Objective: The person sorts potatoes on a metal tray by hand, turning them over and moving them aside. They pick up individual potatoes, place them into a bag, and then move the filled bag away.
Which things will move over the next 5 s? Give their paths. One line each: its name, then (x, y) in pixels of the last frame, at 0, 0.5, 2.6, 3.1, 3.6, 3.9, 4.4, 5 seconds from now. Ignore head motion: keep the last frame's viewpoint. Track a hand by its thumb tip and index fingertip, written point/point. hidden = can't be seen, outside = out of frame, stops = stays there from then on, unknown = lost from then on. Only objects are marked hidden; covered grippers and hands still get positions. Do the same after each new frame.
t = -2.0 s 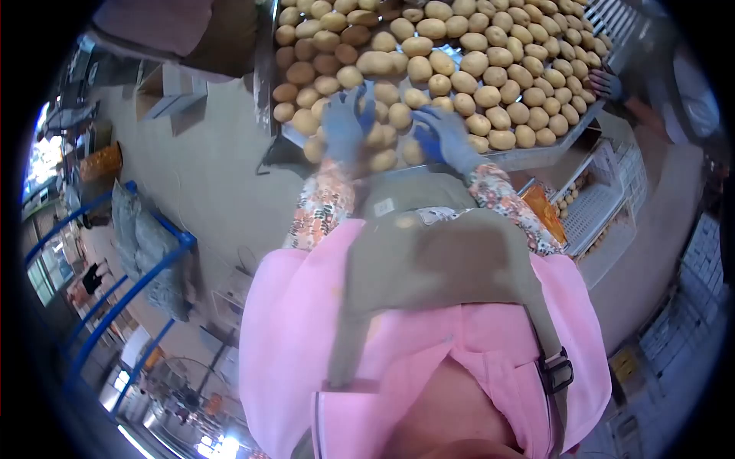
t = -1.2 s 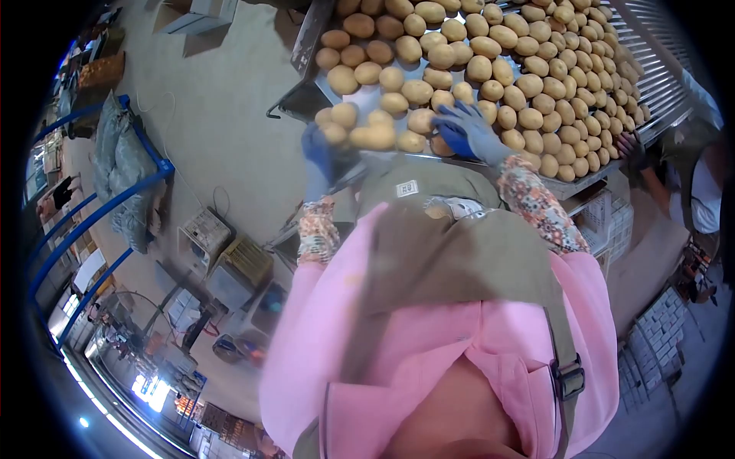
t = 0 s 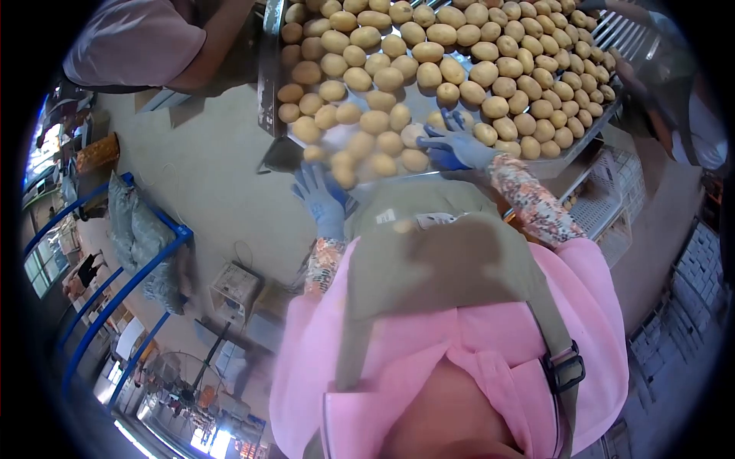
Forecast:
oval yellow potato: hidden hidden hidden (491, 140) (491, 140) (457, 163) hidden hidden
left hand: (336, 171)/(315, 155) (356, 162)/(333, 142) (389, 149)/(378, 119) (349, 162)/(324, 148) (334, 157)/(327, 147) (324, 144)/(300, 138) (352, 158)/(327, 137) (321, 129)/(296, 118)
right hand: (436, 157)/(417, 138) (409, 48)/(400, 34) (503, 128)/(511, 107) (422, 143)/(412, 136) (416, 156)/(408, 138) (447, 135)/(443, 116) (420, 159)/(410, 156) (408, 149)/(403, 133)

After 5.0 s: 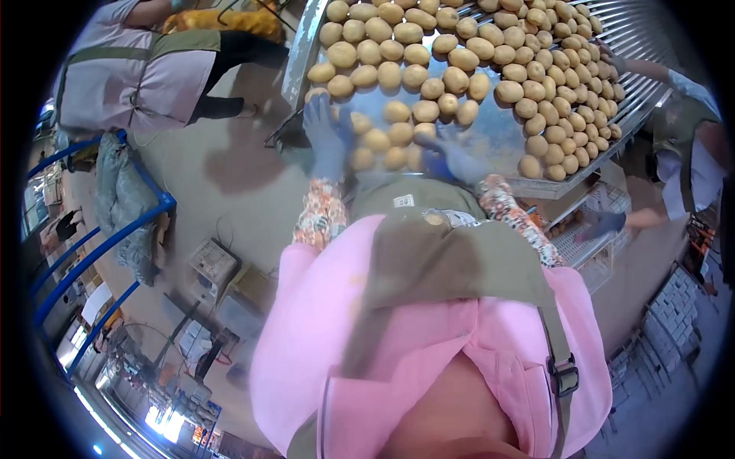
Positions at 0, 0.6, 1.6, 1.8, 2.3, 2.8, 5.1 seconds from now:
left hand: (347, 111)/(324, 94) (359, 124)/(339, 98) (437, 97)/(421, 67) (423, 136)/(413, 104) (380, 153)/(361, 130) (396, 160)/(386, 132) (431, 122)/(431, 111)
right hand: (429, 147)/(425, 132) (455, 126)/(470, 112) (453, 67)/(448, 47) (453, 129)/(445, 107) (489, 160)/(497, 138) (456, 168)/(458, 149) (496, 155)/(518, 136)

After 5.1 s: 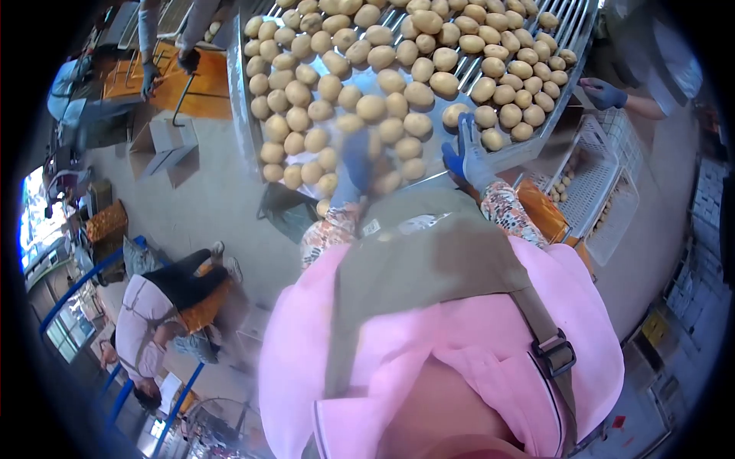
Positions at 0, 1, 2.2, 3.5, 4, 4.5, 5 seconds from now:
left hand: (376, 145)/(374, 133) (326, 178)/(316, 167) (373, 172)/(360, 151) (399, 170)/(390, 144) (378, 177)/(355, 160) (357, 303)/(354, 296) (395, 334)/(393, 327)
right hand: (449, 145)/(464, 117) (426, 143)/(425, 126) (407, 184)/(399, 153) (416, 150)/(423, 124) (452, 153)/(458, 134) (456, 145)/(456, 127) (441, 138)/(439, 124)

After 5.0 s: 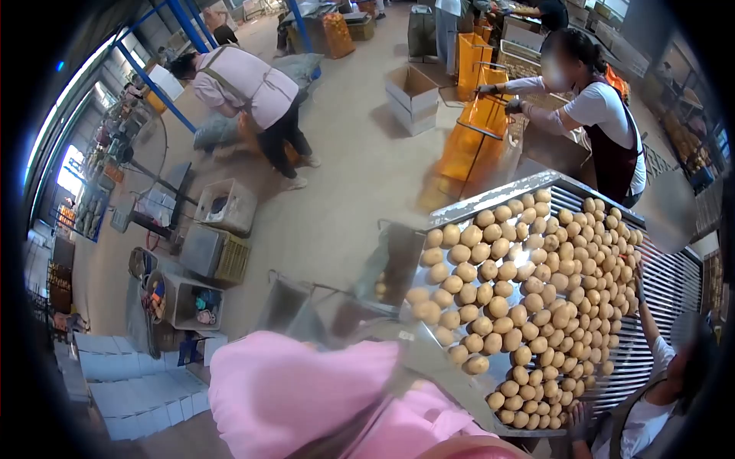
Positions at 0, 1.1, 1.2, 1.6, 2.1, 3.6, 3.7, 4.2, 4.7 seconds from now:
left hand: (293, 368)/(296, 364) (325, 346)/(329, 343) (320, 341)/(324, 338) (320, 335)/(323, 332) (387, 312)/(392, 296) (474, 255)/(480, 233) (480, 261)/(486, 236) (444, 312)/(457, 297) (448, 266)/(453, 248)
right hand: (492, 363)/(499, 359) (466, 401)/(468, 400) (464, 404)/(464, 402) (450, 413)/(450, 413) (481, 370)/(482, 367) (461, 286)/(453, 284) (489, 284)/(491, 272) (450, 329)/(468, 317) (457, 346)/(459, 337)

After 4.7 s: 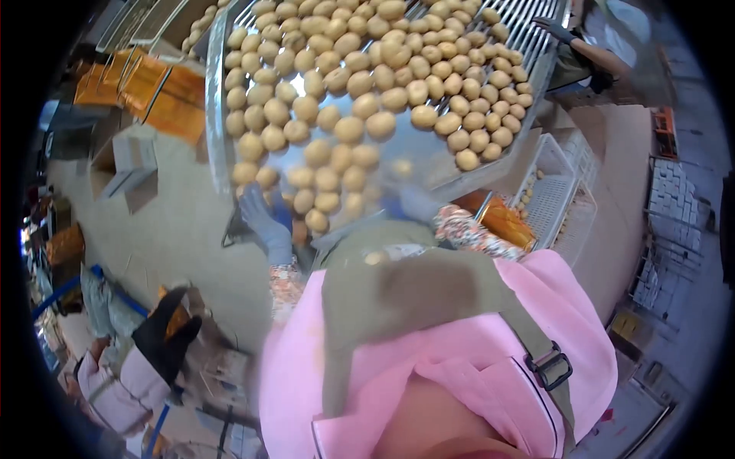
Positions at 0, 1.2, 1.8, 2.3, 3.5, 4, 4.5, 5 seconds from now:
left hand: (277, 193)/(256, 183) (323, 157)/(292, 145) (318, 165)/(301, 146) (316, 191)/(304, 173) (317, 184)/(283, 166) (369, 182)/(359, 146) (302, 210)/(284, 193) (309, 215)/(291, 196)
right hand: (381, 198)/(372, 189) (419, 48)/(426, 35) (376, 177)/(369, 154) (408, 160)/(408, 141) (410, 71)/(412, 67) (381, 119)/(378, 97) (393, 181)/(383, 168) (381, 165)/(372, 148)

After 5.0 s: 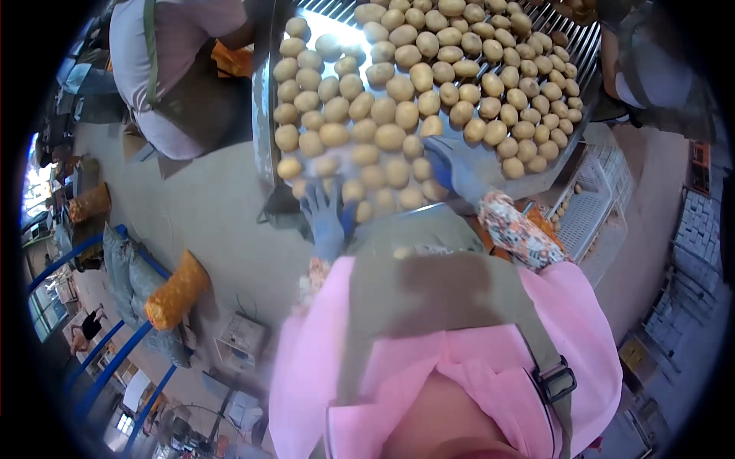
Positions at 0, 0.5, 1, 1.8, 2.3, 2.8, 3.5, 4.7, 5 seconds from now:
oval yellow potato: hidden hidden hidden hidden hidden hidden hidden (521, 123) (512, 144)
left hand: (351, 203)/(335, 181) (361, 94)/(334, 76) (352, 203)/(334, 182) (383, 182)/(367, 156) (321, 201)/(293, 182) (378, 123)/(355, 94) (389, 169)/(379, 159) (534, 127)/(517, 110) (515, 128)/(513, 112)
right hand: (431, 163)/(424, 144) (405, 181)/(400, 166) (405, 184)/(390, 165) (416, 179)/(421, 149) (479, 80)/(473, 80) (385, 163)/(380, 142) (523, 139)/(518, 129) (524, 139)/(517, 118) (514, 143)/(503, 132)

